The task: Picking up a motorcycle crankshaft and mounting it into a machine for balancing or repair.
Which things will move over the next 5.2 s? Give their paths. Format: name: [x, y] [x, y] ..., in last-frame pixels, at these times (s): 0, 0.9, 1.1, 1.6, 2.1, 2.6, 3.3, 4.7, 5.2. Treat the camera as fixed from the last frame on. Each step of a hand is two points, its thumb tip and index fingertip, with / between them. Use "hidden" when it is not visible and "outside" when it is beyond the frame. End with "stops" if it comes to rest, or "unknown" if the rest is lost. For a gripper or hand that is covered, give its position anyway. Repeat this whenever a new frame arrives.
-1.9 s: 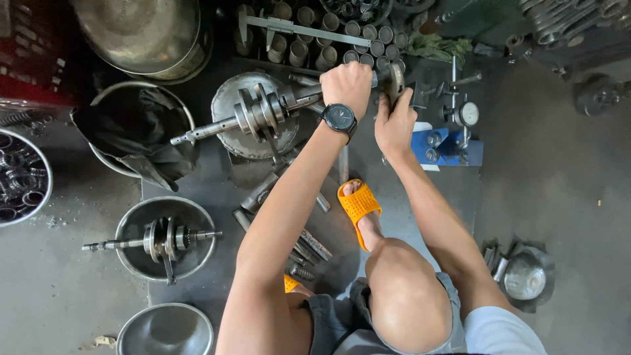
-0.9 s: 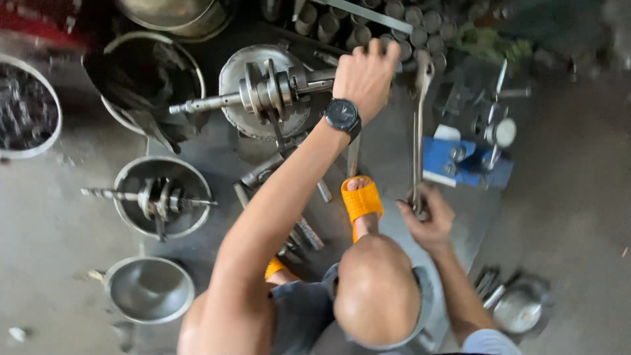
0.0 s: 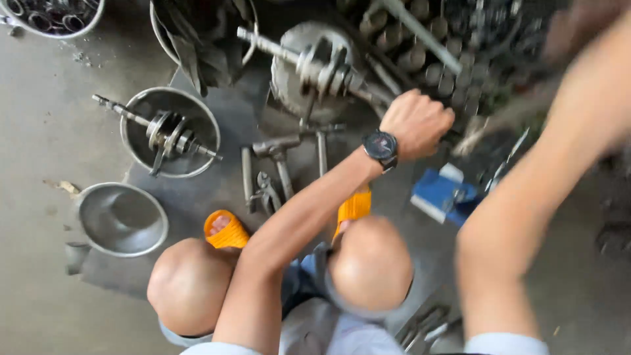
motorcycle crankshaft with connecting rod: [322, 71] [320, 71] [316, 67] [318, 65] [316, 65] [306, 63] [309, 65] [313, 67] [314, 69]
large adjustable wrench: [508, 116] [463, 176] [497, 173] [450, 146] [465, 174] [461, 108] [393, 183] [389, 191] [389, 191]
cylindrical steel puller tool: [389, 105] [398, 92] [391, 97] [386, 100] [397, 88] [375, 104] [389, 95] stops
left hand: [426, 128]/[428, 133] [435, 96]/[439, 108] [427, 109]/[429, 117] [425, 118]/[426, 128] [435, 94]/[436, 102] [407, 126]/[412, 128] [418, 109]/[443, 93] [434, 101]/[438, 103] [427, 110]/[432, 100]
right hand: [627, 52]/[605, 68] [455, 221]/[476, 204] [553, 162]/[566, 143] [428, 94]/[430, 92] [470, 208]/[483, 194] [501, 94]/[476, 96] [389, 184]/[394, 190] [473, 129]/[481, 123] [381, 138]/[396, 140]

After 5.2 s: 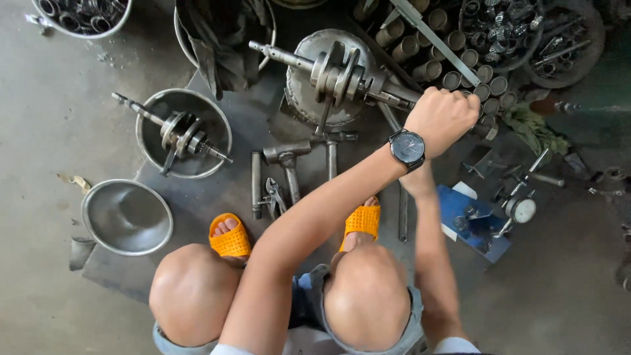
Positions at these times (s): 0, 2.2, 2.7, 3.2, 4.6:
large adjustable wrench: [403, 205] [403, 205] [400, 249] [438, 354] hidden
left hand: [453, 119]/[460, 109] [326, 247]/[321, 232] unknown
right hand: [403, 147]/[419, 150] [419, 269]/[426, 258] [395, 265]/[412, 260] outside [465, 98]/[463, 106]

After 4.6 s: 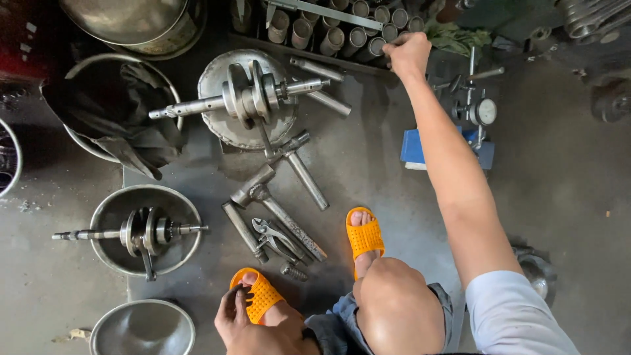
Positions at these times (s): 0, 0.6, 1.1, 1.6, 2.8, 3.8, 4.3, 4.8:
motorcycle crankshaft with connecting rod: [249, 97] [249, 97] [259, 102] [250, 109] hidden outside hidden hidden
empty steel bowl: [143, 330] [143, 330] [143, 330] [143, 330] outside hidden hidden hidden
left hand: [239, 291]/[243, 286] [221, 221]/[215, 215] [283, 115]/[235, 75] [318, 152]/[303, 131] outside unknown
right hand: [384, 45]/[386, 52] [374, 39]/[378, 43] [291, 115]/[306, 84] [368, 136]/[355, 130] unknown

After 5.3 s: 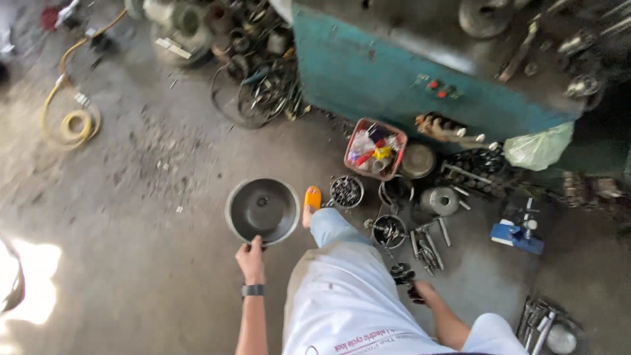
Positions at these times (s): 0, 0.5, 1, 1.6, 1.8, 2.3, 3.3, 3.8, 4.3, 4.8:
motorcycle crankshaft with connecting rod: [402, 275] [366, 195] [340, 180] outside outside outside outside outside outside outside
empty steel bowl: [262, 211] outside outside outside stops
left hand: [257, 235]/[257, 249] outside outside outside/[310, 2] outside outside outside outside outside outside
right hand: [408, 281]/[407, 288] [371, 223]/[364, 226] [340, 219]/[342, 225] outside/[342, 0] outside outside [443, 97]/[435, 98] [459, 124]/[462, 135] [464, 116]/[465, 117] [401, 155]/[400, 159]

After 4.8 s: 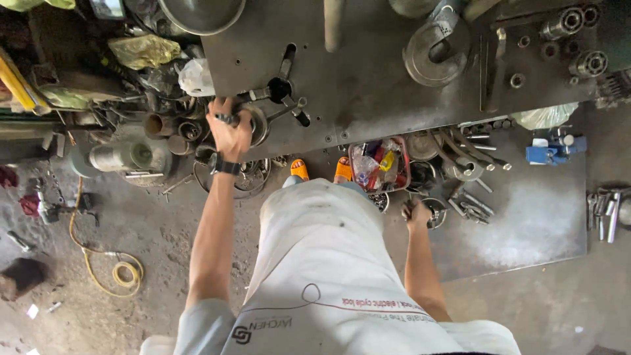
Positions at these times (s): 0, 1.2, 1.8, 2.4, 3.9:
motorcycle crankshaft with connecting rod: [247, 124] [275, 87] [275, 86] [276, 87] [271, 90]
left hand: [245, 115]/[244, 108] [276, 78]/[269, 72] [276, 79]/[267, 73] [279, 80]/[271, 75] [277, 111]/[254, 85]
right hand: [413, 200]/[414, 203] [444, 129]/[443, 143] [434, 125]/[439, 141] [436, 126]/[443, 145] outside

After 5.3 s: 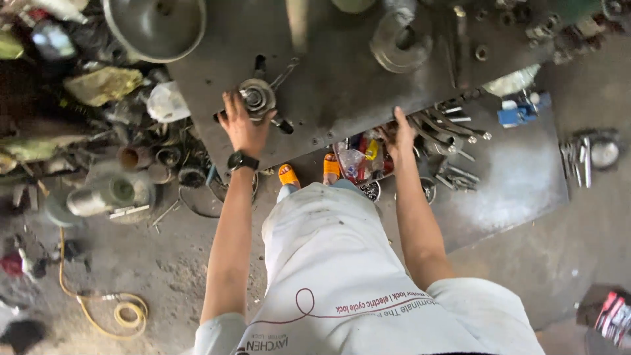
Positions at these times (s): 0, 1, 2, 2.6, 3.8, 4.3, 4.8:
right hand: [396, 105]/[402, 117] [400, 110]/[412, 121] [400, 111]/[412, 119] [399, 112]/[409, 118] [398, 112]/[409, 118] [396, 115]/[408, 120] [395, 119]/[406, 123]

